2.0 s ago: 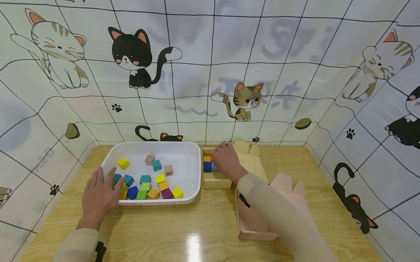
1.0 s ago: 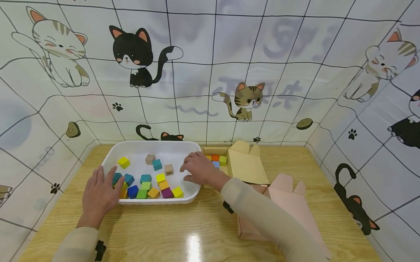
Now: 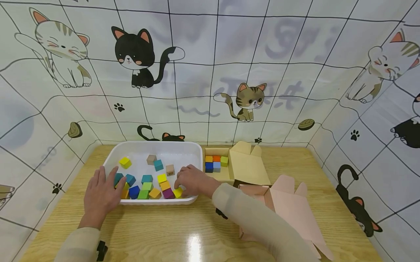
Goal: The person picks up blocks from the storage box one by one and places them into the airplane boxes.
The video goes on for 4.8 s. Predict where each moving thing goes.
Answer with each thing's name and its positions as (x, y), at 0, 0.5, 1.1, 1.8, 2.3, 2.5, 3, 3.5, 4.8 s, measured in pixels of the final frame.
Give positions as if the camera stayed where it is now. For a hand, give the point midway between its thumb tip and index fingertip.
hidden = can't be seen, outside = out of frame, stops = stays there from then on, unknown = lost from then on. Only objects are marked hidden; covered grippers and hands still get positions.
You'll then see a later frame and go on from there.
yellow cube block: (178, 193) (178, 193) (178, 188) (182, 175) (191, 162) (196, 159) (210, 154) (224, 158) (224, 165)
right hand: (180, 194) (180, 195) (180, 189) (185, 177) (195, 163) (200, 159) (212, 154) (226, 158) (230, 166)

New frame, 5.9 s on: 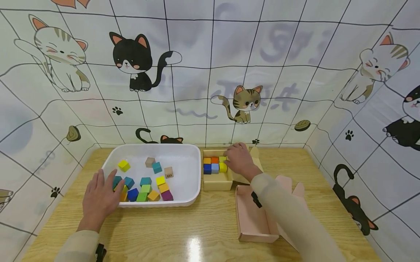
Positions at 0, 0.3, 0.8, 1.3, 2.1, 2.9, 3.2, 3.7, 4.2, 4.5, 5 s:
purple cube block: (167, 196) (167, 196) (167, 196) (167, 196) (167, 195) (169, 186) (182, 170) (211, 159) (209, 170) stops
right hand: (227, 160) (222, 160) (188, 173) (171, 193) (170, 196) (173, 185) (187, 170) (214, 160) (213, 172) stops

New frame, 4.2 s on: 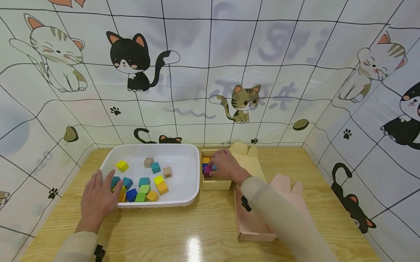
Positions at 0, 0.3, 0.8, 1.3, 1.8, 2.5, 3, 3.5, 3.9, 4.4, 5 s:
orange cube block: (162, 188) (162, 188) (162, 188) (162, 188) (162, 188) (162, 188) (162, 188) (162, 188) (162, 188) (162, 190) (170, 179)
right hand: (212, 172) (211, 174) (210, 174) (211, 173) (201, 163) (175, 179) (166, 187) (165, 188) (165, 188) (165, 190) (174, 180)

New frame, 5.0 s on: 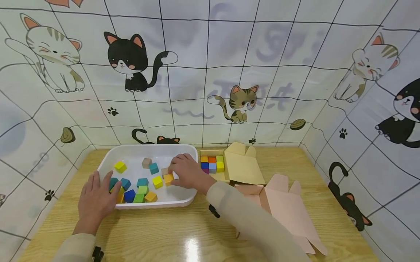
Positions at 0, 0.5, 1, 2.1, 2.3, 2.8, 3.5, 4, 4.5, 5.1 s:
orange cube block: (169, 179) (199, 158) (214, 168) (212, 172) stops
right hand: (172, 180) (202, 160) (218, 167) (215, 172) (216, 172) (214, 167) (179, 168) (168, 172) (167, 174) (170, 168)

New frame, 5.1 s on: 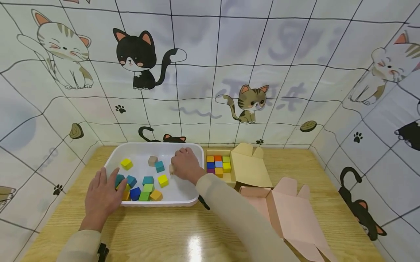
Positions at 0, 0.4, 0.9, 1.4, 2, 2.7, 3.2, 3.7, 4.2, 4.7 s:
plain wooden cube block: (173, 170) (180, 161) (200, 152) (222, 153) (227, 165) (227, 173) stops
right hand: (176, 168) (183, 162) (202, 153) (224, 154) (230, 169) (232, 171) (230, 170) (205, 164) (172, 180) (166, 182)

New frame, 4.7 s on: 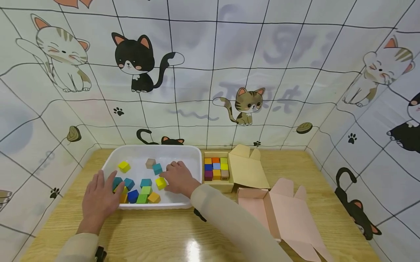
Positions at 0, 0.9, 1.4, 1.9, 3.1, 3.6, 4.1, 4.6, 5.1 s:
yellow cube block: (161, 183) (162, 186) (170, 172) (198, 161) (208, 177) (208, 178) stops
right hand: (164, 183) (164, 185) (173, 172) (201, 161) (211, 179) (213, 181) (214, 182) (214, 180) (219, 176)

